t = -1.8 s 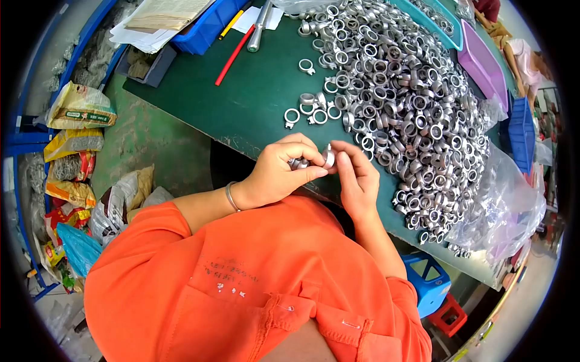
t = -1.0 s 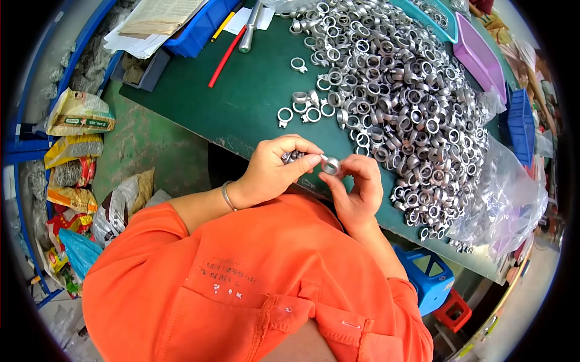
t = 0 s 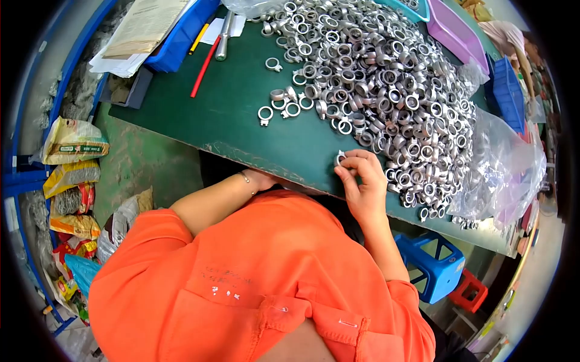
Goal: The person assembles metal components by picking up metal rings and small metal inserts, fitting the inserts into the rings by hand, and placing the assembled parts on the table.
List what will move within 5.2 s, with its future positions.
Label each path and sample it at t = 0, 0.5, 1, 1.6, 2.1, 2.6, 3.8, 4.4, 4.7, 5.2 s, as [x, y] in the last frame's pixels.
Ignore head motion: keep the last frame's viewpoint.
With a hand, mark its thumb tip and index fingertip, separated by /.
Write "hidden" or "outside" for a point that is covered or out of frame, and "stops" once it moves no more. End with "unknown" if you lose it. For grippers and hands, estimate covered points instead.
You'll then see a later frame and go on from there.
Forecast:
silver metal ring: [344, 127] [344, 127] [344, 127] [344, 127] [327, 153] [331, 163] hidden hidden hidden hidden
handful of metal rings: hidden hidden hidden hidden hidden hidden [300, 165] [295, 153] stops
left hand: [289, 156]/[298, 155] [297, 187]/[298, 183] [327, 172]/[326, 166] [315, 151]/[318, 160] [320, 148]/[322, 152] [324, 170]/[325, 164] [317, 141]/[320, 153] [317, 158]/[318, 157] [318, 160]/[322, 154] [319, 158]/[319, 159]
right hand: [339, 169]/[345, 166] [331, 171]/[354, 155] [349, 160]/[347, 149] [341, 144]/[347, 136] [326, 164]/[331, 160] [341, 155]/[331, 151] [331, 157]/[335, 148] [329, 163]/[343, 138] [328, 164]/[341, 141] [332, 164]/[333, 155]

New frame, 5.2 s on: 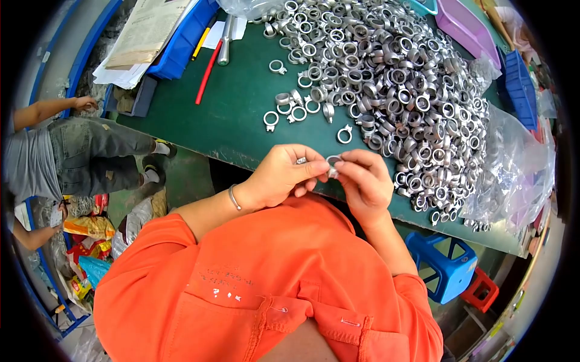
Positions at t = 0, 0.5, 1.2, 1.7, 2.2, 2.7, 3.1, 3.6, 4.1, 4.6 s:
silver metal ring: [333, 166] [327, 164] [320, 159] [304, 158] [305, 162] hidden hidden hidden hidden hidden
silver metal ring: [344, 136] [339, 140] [339, 158] [333, 159] [332, 160] [359, 87] hidden hidden hidden hidden
handful of metal rings: [301, 161] [297, 166] [292, 160] [300, 159] [301, 163] [279, 148] [276, 146] [292, 152] [241, 201] hidden
left hand: [326, 166]/[326, 166] [321, 180]/[320, 172] [320, 167]/[314, 152] [325, 165]/[325, 166] [326, 168]/[324, 167] [302, 147]/[299, 145] [295, 146]/[294, 144] [301, 154]/[301, 143] [263, 195]/[266, 205] [300, 172]/[306, 166]
right hand: [339, 170]/[339, 163] [342, 149]/[344, 144] [343, 171]/[354, 157] [337, 174]/[352, 157] [331, 170]/[336, 160] [364, 79]/[360, 86] outside [311, 157]/[301, 133] [330, 163]/[328, 153] [329, 162]/[326, 152]

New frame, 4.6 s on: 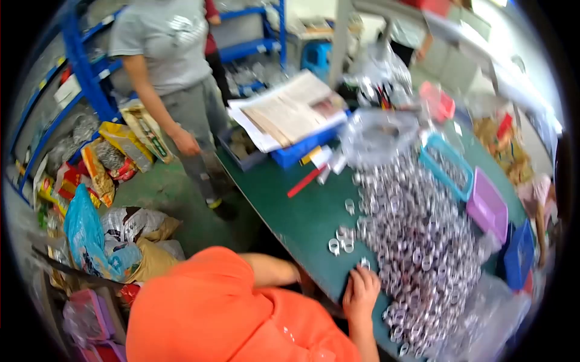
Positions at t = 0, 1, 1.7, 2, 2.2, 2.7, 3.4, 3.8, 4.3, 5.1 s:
silver metal ring: [364, 265] [356, 283] [356, 286] [338, 281] hidden hidden hidden hidden hidden hidden
silver metal ring: hidden [367, 263] [367, 263] [367, 263] [367, 265] [354, 274] [357, 272] hidden hidden hidden
silver metal ring: [349, 243] [349, 243] [349, 243] [349, 243] [349, 243] [349, 243] [349, 243] [351, 249] [348, 271] [353, 272]
left hand: [319, 282]/[324, 281] [351, 279]/[352, 281] [348, 286]/[351, 283] [351, 268]/[351, 277] [347, 276]/[346, 278] [348, 276]/[347, 277] [347, 268]/[349, 269] [340, 264]/[339, 267] [345, 266]/[345, 269] [344, 271]/[343, 269]
right hand: [352, 280]/[354, 272] [351, 290]/[354, 288] [362, 285]/[360, 278] [351, 290]/[351, 285] [363, 274]/[366, 269] [352, 281]/[354, 279] [351, 280]/[360, 272] [351, 257]/[352, 250] [345, 278]/[346, 276] [353, 279]/[366, 265]

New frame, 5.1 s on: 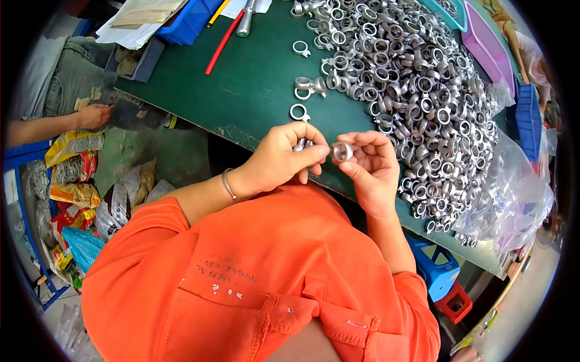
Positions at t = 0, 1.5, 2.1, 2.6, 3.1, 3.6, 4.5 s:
silver metal ring: [298, 112] [344, 120] hidden hidden hidden hidden hidden
silver metal ring: [303, 82] [303, 82] [303, 82] [328, 141] [332, 149] [333, 153] [320, 147]
handful of metal rings: [304, 145] [293, 138] [287, 139] [293, 141] [297, 152] [296, 147] [279, 150]
left hand: [325, 153]/[323, 149] [312, 129]/[322, 130] [305, 128]/[305, 138] [315, 134]/[317, 141] [320, 157]/[324, 151] [321, 152]/[322, 147] [307, 150]/[307, 143]
right hand: [343, 163]/[358, 137] [347, 129]/[350, 120] [331, 70]/[335, 65] [331, 153]/[331, 145] [332, 160]/[348, 143] [330, 161]/[349, 153] [318, 152]/[321, 136]

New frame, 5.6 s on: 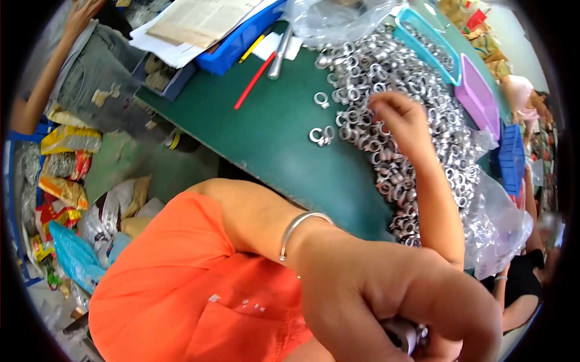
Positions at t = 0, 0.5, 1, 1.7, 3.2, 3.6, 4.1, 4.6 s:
silver metal ring: [329, 133] [339, 166] [348, 172] [350, 189] hidden hidden hidden hidden
handful of metal rings: [405, 335] [398, 342] [381, 307] [325, 186] [309, 170] [310, 178] stops
left hand: outside outside [386, 345]/[419, 338] [345, 196]/[345, 192] [324, 176]/[321, 170] [323, 183]/[320, 177] stops
right hand: [378, 108]/[371, 102] [341, 172]/[344, 163] [347, 182]/[346, 175] [357, 193]/[360, 185] [403, 180]/[389, 194] unknown

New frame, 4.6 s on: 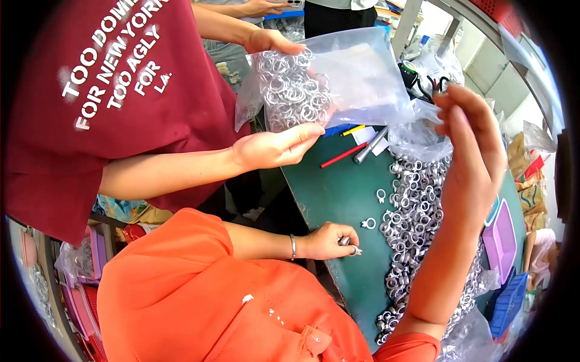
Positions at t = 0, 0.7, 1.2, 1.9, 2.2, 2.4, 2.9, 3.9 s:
silver metal ring: hidden hidden hidden hidden [402, 110] [416, 122] hidden hidden
left hand: [353, 251]/[354, 246] [353, 251]/[354, 247] [354, 252]/[354, 247] [353, 252]/[354, 247] [353, 253]/[356, 248] [353, 253]/[355, 249] [353, 253]/[355, 248] [361, 226]/[366, 242]
right hand: [461, 109]/[451, 87] [416, 80]/[417, 69] [352, 118]/[343, 97] [355, 98]/[347, 93] [410, 109]/[399, 109] [419, 118]/[409, 119] [390, 95]/[381, 95] [370, 262]/[380, 256]

